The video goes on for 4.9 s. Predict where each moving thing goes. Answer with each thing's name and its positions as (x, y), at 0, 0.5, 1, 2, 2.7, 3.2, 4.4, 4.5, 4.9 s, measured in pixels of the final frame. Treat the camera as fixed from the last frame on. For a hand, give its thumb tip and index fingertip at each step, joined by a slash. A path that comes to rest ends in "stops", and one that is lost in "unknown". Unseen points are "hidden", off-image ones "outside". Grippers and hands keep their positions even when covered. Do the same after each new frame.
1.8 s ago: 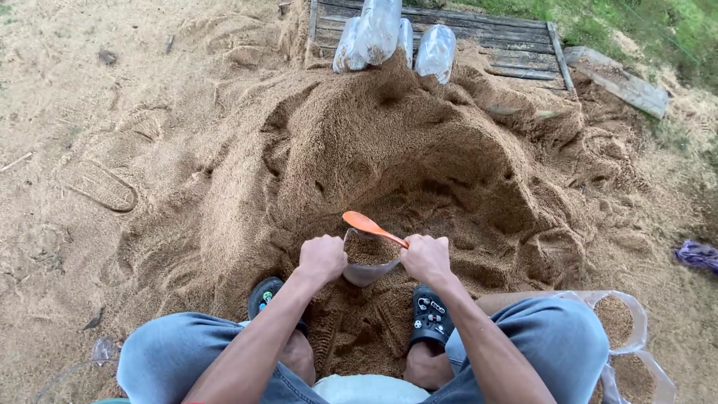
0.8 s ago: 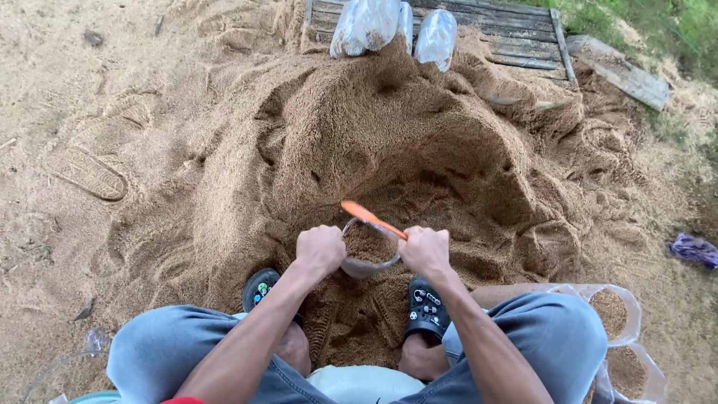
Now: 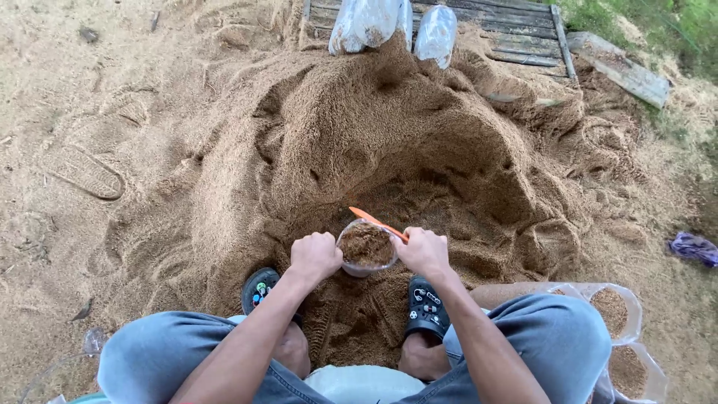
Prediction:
orange plastic rice paddle: (377, 222) (383, 213) (422, 195) (339, 231) (337, 238) (329, 236) (341, 228) (349, 220) (340, 232)
clear plastic bag filled with rice husks: (367, 248) (371, 241) (407, 229) (400, 214) stops
left hand: (331, 252)/(323, 255) (342, 247)/(334, 255) (373, 233)/(370, 241) (321, 183)/(312, 191) (287, 181)/(288, 199) (288, 185)/(286, 200) (292, 185)/(290, 199) (290, 184)/(287, 197) (280, 186)/(284, 196)
right hand: (394, 241)/(405, 253) (399, 237)/(405, 244) (441, 227)/(440, 237) (354, 253)/(351, 255) (340, 246)/(340, 242) (340, 243)/(335, 253) (351, 249)/(349, 240) (354, 243)/(355, 233) (346, 245)/(347, 238)

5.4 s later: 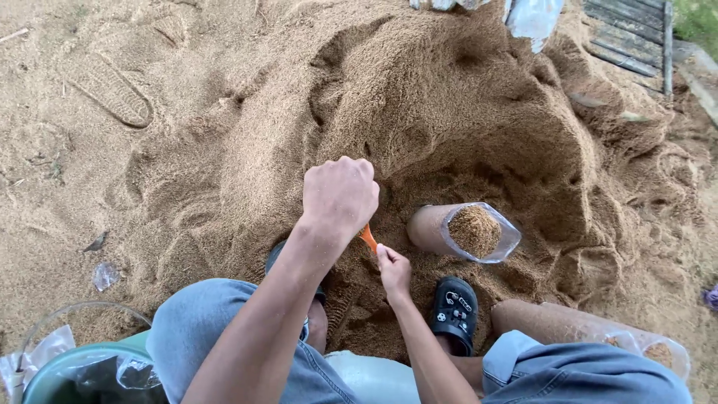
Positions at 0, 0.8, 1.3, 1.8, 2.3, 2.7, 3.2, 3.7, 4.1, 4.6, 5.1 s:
orange plastic rice paddle: (368, 237) (520, 256) (407, 222) (379, 239) (357, 252) (393, 232) (482, 242) (394, 233) (355, 239) (351, 252) (432, 243)
left hand: (355, 183)/(353, 196) (365, 182)/(353, 200) (369, 182)/(358, 199) (351, 180)/(352, 188) (351, 178)/(354, 187) (350, 184)/(355, 194) (362, 178)/(351, 199) (352, 193)/(352, 203) (344, 190)/(344, 195) (343, 188)/(348, 197) (363, 183)/(351, 196)
right hand: (379, 247)/(374, 248) (533, 293)/(542, 283) (421, 270)/(423, 248) (369, 242)/(369, 226) (360, 257)/(357, 252) (408, 252)/(395, 258) (498, 287)/(504, 273) (405, 266)/(404, 254) (370, 274)/(365, 256) (364, 271)/(361, 268) (458, 270)/(447, 268)

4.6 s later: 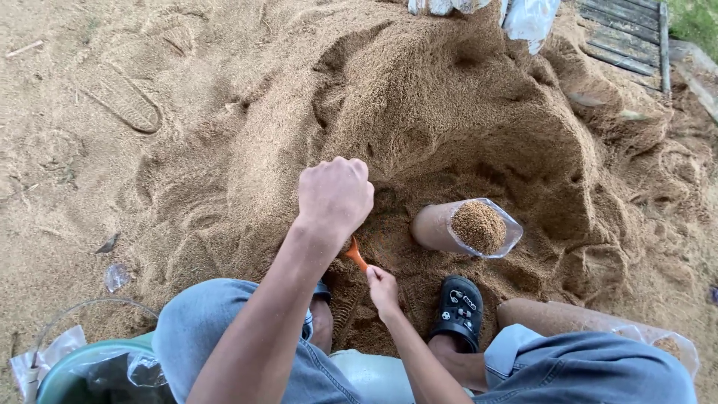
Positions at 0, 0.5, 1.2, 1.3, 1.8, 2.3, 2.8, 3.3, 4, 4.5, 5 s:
orange plastic rice paddle: (355, 252) (433, 242) (401, 223) (384, 230) (363, 235) (360, 233) (444, 234) (537, 241) (500, 231) (479, 243) (455, 246)
clear plastic bag filled with rice husks: (468, 228) (468, 228) (468, 228) (468, 228) (468, 228) (468, 228) (468, 228) (468, 228) (459, 253) (440, 277) (431, 283)
left hand: (344, 187)/(350, 196) (364, 182)/(353, 195) (375, 186)/(358, 196) (361, 194)/(359, 201) (342, 187)/(342, 193) (335, 182)/(336, 195) (352, 193)/(352, 201) (378, 216)/(365, 220) (432, 237)/(420, 240) (406, 261)/(397, 270) (405, 272)/(394, 282)
right hand: (367, 272)/(365, 268) (459, 268)/(449, 266) (420, 267)/(419, 252) (401, 263)/(402, 248) (368, 251)/(365, 242) (377, 253)/(368, 253) (470, 260)/(450, 266) (562, 296)/(551, 284) (502, 261)/(490, 269) (480, 282)/(475, 295) (469, 280)/(468, 288)

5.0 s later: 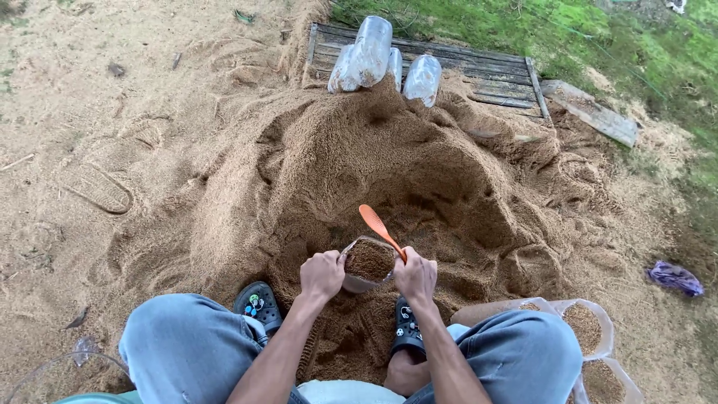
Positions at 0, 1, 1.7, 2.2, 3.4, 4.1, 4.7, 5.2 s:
orange plastic rice paddle: (381, 229) (376, 227) (398, 233) (379, 256) (370, 256) (378, 248) (376, 253) (366, 241)
clear plastic bag filled with rice husks: (368, 264) (366, 267) (363, 252) (364, 249) (364, 247) (366, 250) (364, 252) (358, 256)
left hand: (344, 258)/(339, 270) (343, 258)/(341, 274) (345, 245)/(336, 258) (344, 245)/(333, 246) (342, 238)/(341, 248) (346, 234)/(339, 250) (344, 235)/(335, 252) (337, 250)/(324, 258)
right hand: (397, 254)/(400, 263) (397, 257)/(400, 264) (420, 250)/(412, 251) (398, 270)/(398, 266) (386, 259)/(389, 271) (395, 252)/(397, 264) (394, 258)/(396, 270) (389, 263)/(390, 261)

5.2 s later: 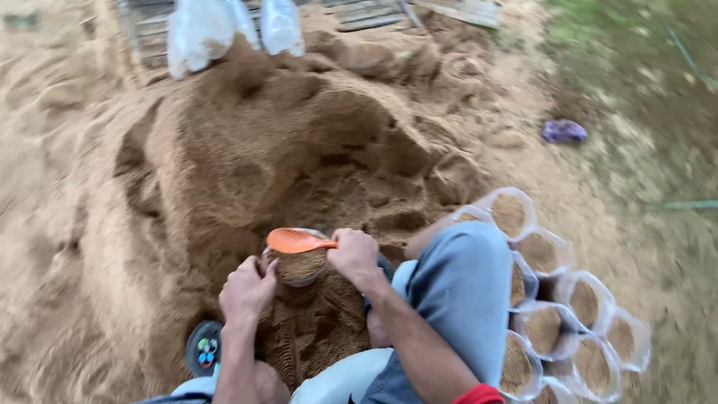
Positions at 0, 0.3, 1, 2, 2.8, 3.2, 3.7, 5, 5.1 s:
orange plastic rice paddle: (302, 241) (293, 233) (496, 137) (469, 292) (462, 301) (478, 294) (355, 231) outside outside
clear plastic bag filled with rice husks: (300, 261) (297, 255) (437, 181) (462, 307) (451, 319) (457, 320) hidden hidden hidden
left hand: (276, 266)/(266, 281) (260, 256)/(257, 262) (362, 151)/(359, 163) (425, 286)/(420, 288) (426, 310)/(410, 306) (425, 301)/(408, 301) (362, 291)/(360, 294) outside outside
right hand: (335, 252)/(335, 249) (335, 237)/(335, 243) (497, 196)/(486, 210) (491, 327)/(490, 332) (479, 329)/(484, 334) (486, 322)/(488, 328) (386, 259)/(381, 260) outside outside

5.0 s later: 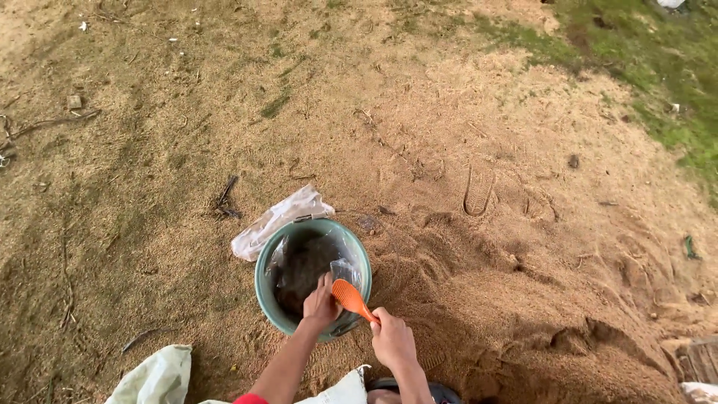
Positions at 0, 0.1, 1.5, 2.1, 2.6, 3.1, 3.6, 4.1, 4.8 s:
orange plastic rice paddle: (355, 302) (354, 289) (369, 263) (413, 235) (626, 289) (637, 403) (594, 388) (562, 401) (555, 392)
empty clear plastic bag: (343, 273) (345, 264) (322, 283) (356, 245) (552, 265) (580, 396) (552, 348) (546, 334) (562, 340)
left hand: (334, 300)/(326, 273) (344, 289)/(333, 261) (362, 282)/(352, 290) (402, 248)/(387, 250) (630, 324)/(575, 307) (617, 384)/(645, 389) (558, 335)/(559, 340) (530, 321)/(548, 325) (561, 329)/(577, 324)
right hand: (374, 322)/(374, 321) (372, 316)/(372, 313) (362, 292)/(375, 294) (407, 267)/(425, 261) (598, 345)/(625, 350) outside outside outside (556, 401)/(545, 403)

